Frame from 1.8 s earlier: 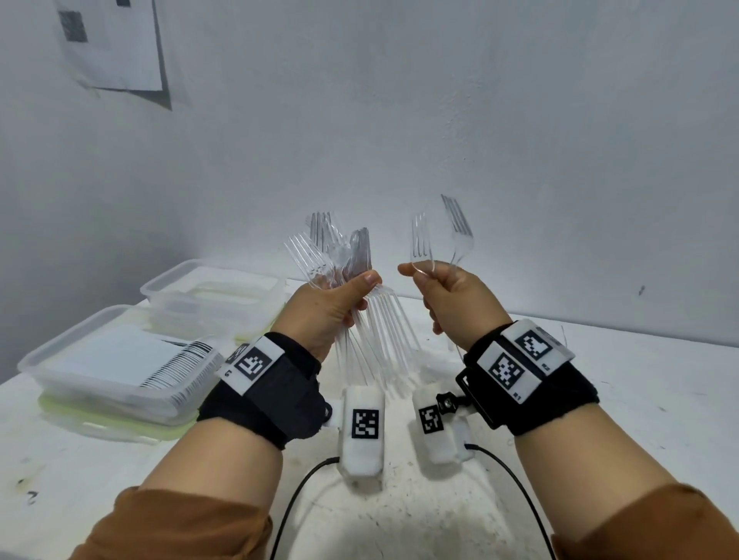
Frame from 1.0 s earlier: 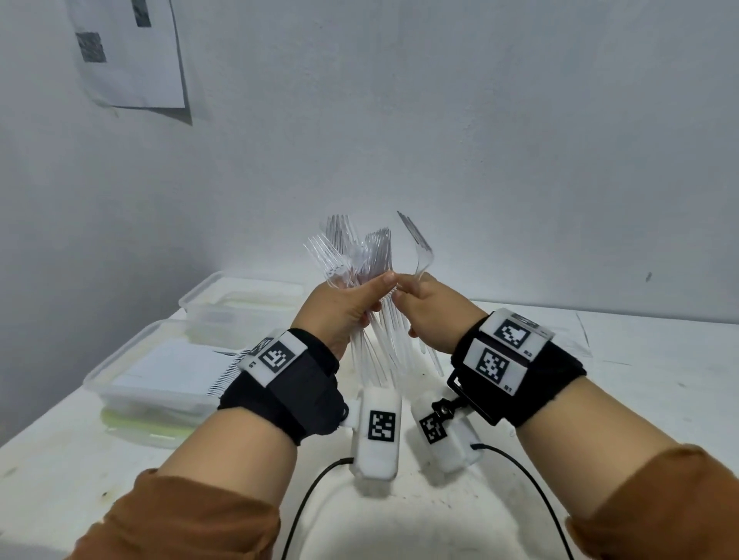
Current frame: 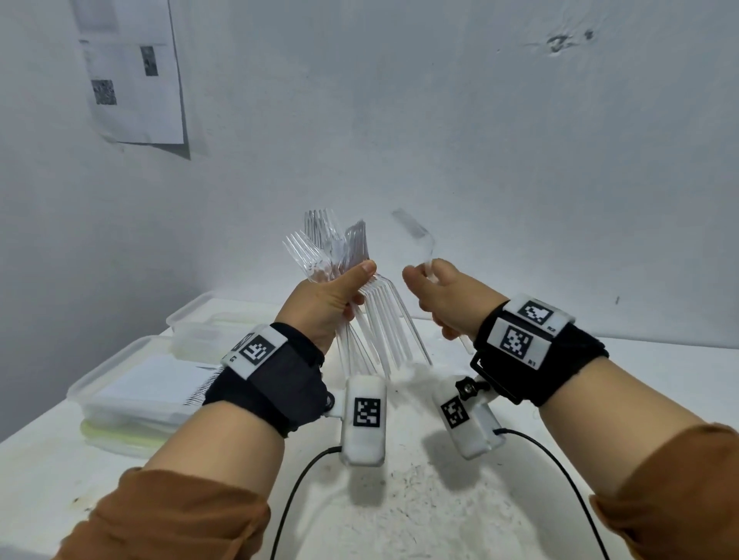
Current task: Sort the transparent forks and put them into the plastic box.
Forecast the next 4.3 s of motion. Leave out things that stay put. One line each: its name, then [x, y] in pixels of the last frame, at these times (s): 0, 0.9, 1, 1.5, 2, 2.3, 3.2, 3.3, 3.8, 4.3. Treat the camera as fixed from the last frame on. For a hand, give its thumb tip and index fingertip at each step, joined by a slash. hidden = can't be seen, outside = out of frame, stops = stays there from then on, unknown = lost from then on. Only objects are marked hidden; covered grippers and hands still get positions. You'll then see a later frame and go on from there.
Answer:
loose bunch of clear plastic forks: [345, 271] [379, 274] [379, 276] [371, 274] [370, 273] [370, 271] [351, 267] [354, 268] [360, 266] [383, 253]
nested stack of clear plastic forks: hidden hidden hidden hidden hidden hidden [398, 274] [401, 274] [411, 270] [431, 266]
clear plastic fork: [430, 268] [422, 287] [423, 286] [412, 286] hidden hidden hidden hidden hidden hidden
left hand: [372, 263]/[369, 266] [405, 264]/[397, 267] [406, 265]/[388, 267] [399, 263]/[383, 267] [392, 260]/[386, 259] [389, 260]/[384, 258] [370, 253]/[376, 263] [374, 255]/[377, 258] [387, 258]/[381, 255] [417, 246]/[409, 251]
right hand: [403, 263]/[408, 279] [413, 283]/[404, 280] [412, 286]/[401, 286] [407, 284]/[394, 281] [400, 289]/[386, 296] [380, 308]/[377, 297] [382, 286]/[385, 276] [384, 285]/[386, 276] [395, 272]/[398, 264] [413, 268]/[417, 260]

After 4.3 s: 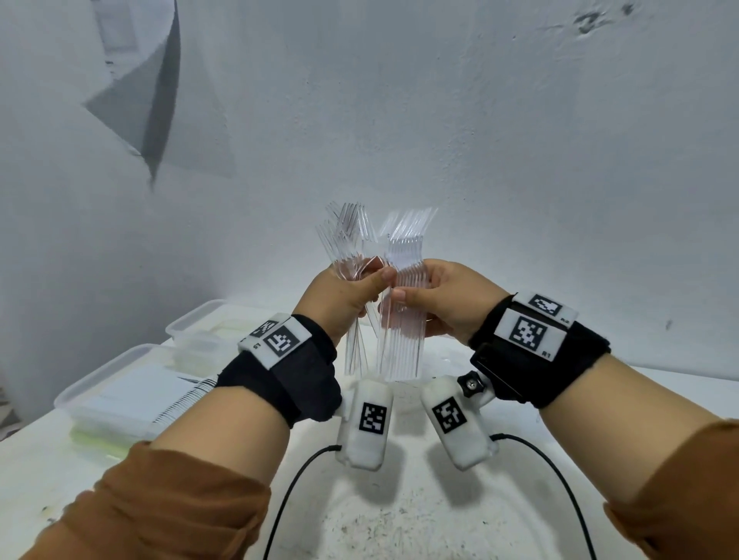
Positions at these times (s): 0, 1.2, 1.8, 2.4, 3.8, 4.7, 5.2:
loose bunch of clear plastic forks: [354, 272] [347, 269] [261, 253] [225, 255] [285, 259] [293, 263] [294, 278]
nested stack of clear plastic forks: [405, 289] [402, 286] [297, 271] [267, 275] [343, 277] [342, 275] [341, 286]
left hand: [393, 265]/[385, 270] [377, 265]/[368, 252] [285, 255]/[285, 255] [245, 255]/[246, 267] [320, 251]/[310, 261] [319, 250]/[321, 264] [318, 253]/[311, 280]
right hand: [385, 290]/[389, 282] [381, 291]/[384, 280] [280, 272]/[283, 266] [247, 282]/[250, 276] [320, 273]/[326, 263] [319, 274]/[331, 260] [317, 289]/[328, 276]

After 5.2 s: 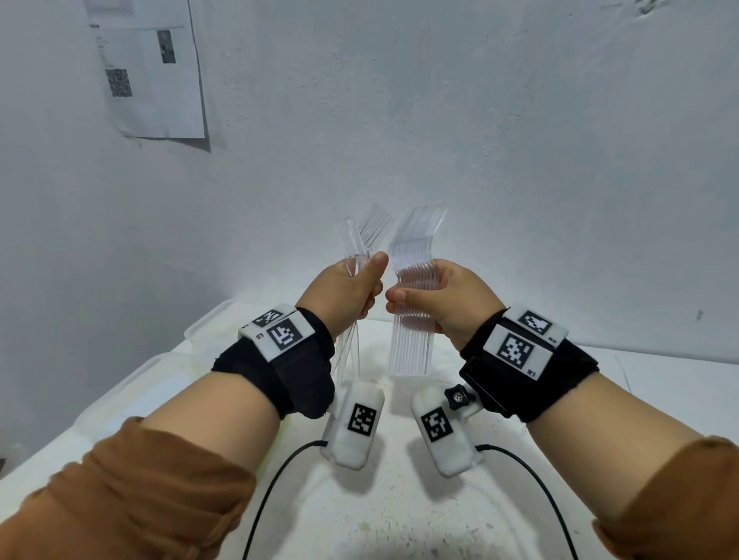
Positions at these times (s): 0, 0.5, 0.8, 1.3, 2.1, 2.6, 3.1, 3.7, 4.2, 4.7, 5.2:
loose bunch of clear plastic forks: [357, 277] [381, 288] [396, 284] [408, 282] [391, 277] [403, 278] [393, 280] [383, 289] [407, 283] [369, 280] [286, 262]
nested stack of clear plastic forks: [413, 286] [437, 298] [454, 294] [451, 295] [457, 288] [448, 284] [450, 283] [455, 284] [465, 283] [423, 275] [340, 259]
left hand: [384, 249]/[376, 280] [402, 282]/[405, 289] [417, 280]/[421, 262] [427, 280]/[434, 266] [408, 273]/[412, 261] [422, 272]/[428, 284] [415, 269]/[424, 258] [394, 236]/[419, 268] [410, 256]/[415, 253] [377, 247]/[385, 250] [297, 228]/[304, 232]
right hand: [385, 290]/[398, 275] [407, 300]/[418, 284] [427, 294]/[441, 280] [424, 298]/[430, 283] [427, 291]/[442, 278] [422, 291]/[434, 275] [419, 285]/[434, 271] [423, 293]/[438, 277] [431, 291]/[452, 273] [392, 281]/[410, 266] [313, 269]/[327, 253]

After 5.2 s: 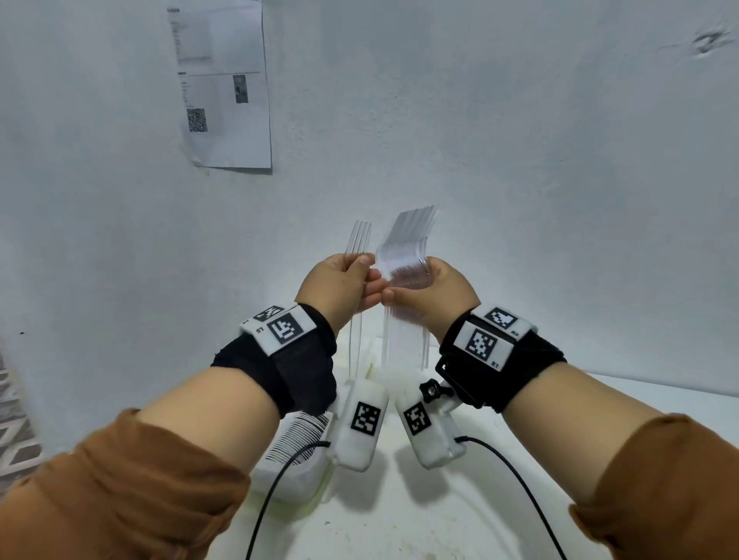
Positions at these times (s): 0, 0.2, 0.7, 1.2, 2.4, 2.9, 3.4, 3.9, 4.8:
loose bunch of clear plastic forks: [357, 284] [326, 280] [302, 264] hidden hidden hidden hidden hidden hidden
nested stack of clear plastic forks: [406, 283] [380, 276] [324, 260] [294, 239] [316, 261] [295, 269] [284, 262] [275, 261] [272, 265]
left hand: [367, 253]/[376, 257] [330, 250]/[345, 252] [297, 251]/[309, 251] [272, 221]/[278, 223] [309, 225]/[314, 237] [288, 227]/[291, 238] [275, 226]/[279, 232] [263, 229]/[275, 240] [260, 240]/[273, 255]
right hand: [379, 292]/[395, 276] [355, 288]/[366, 269] [302, 277]/[309, 254] [273, 259]/[282, 232] [295, 279]/[304, 261] [277, 283]/[284, 267] [270, 295]/[277, 281] [264, 292]/[266, 280] [273, 287]/[277, 247]

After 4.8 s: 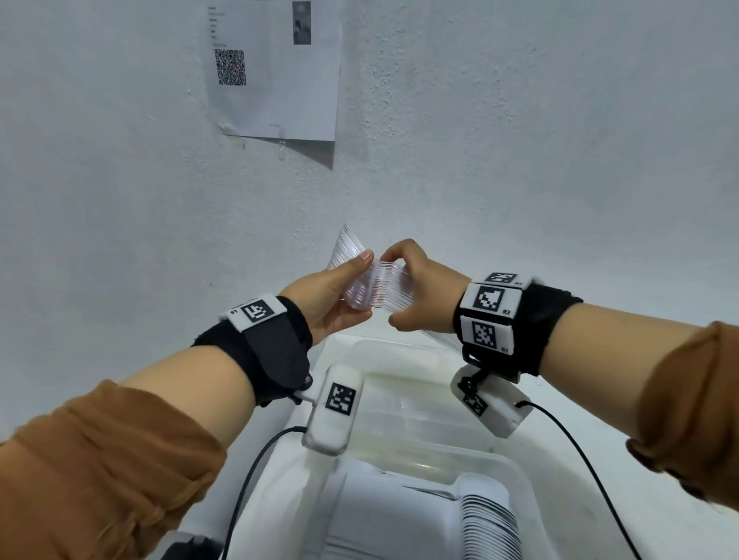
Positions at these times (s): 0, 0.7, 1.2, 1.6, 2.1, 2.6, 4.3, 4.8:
nested stack of clear plastic forks: [383, 285] [405, 348] [401, 368] [405, 374] [406, 378] [397, 384] stops
left hand: [371, 253]/[381, 270] [362, 391]/[344, 344] [362, 394]/[350, 351] stops
right hand: [389, 317]/[384, 260] [440, 355]/[405, 325] [436, 368]/[398, 343] [433, 381]/[402, 348] [429, 395]/[406, 359] [410, 398]/[394, 367] [398, 372]/[393, 369] [395, 373]/[389, 367]

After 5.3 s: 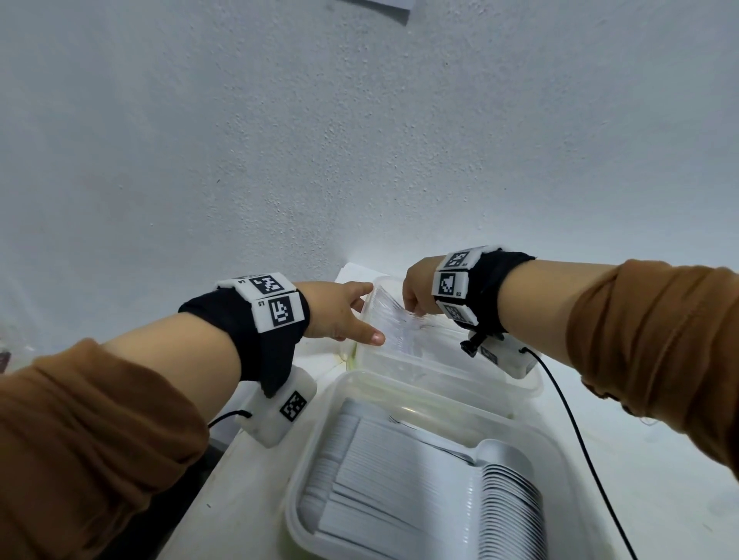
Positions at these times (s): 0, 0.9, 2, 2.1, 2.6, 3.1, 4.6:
right hand: [430, 306]/[424, 296] [414, 315]/[408, 312] [429, 315]/[424, 317] [429, 320]/[425, 316] [414, 323]/[420, 318] [409, 316]/[409, 307] [414, 320]/[409, 313]

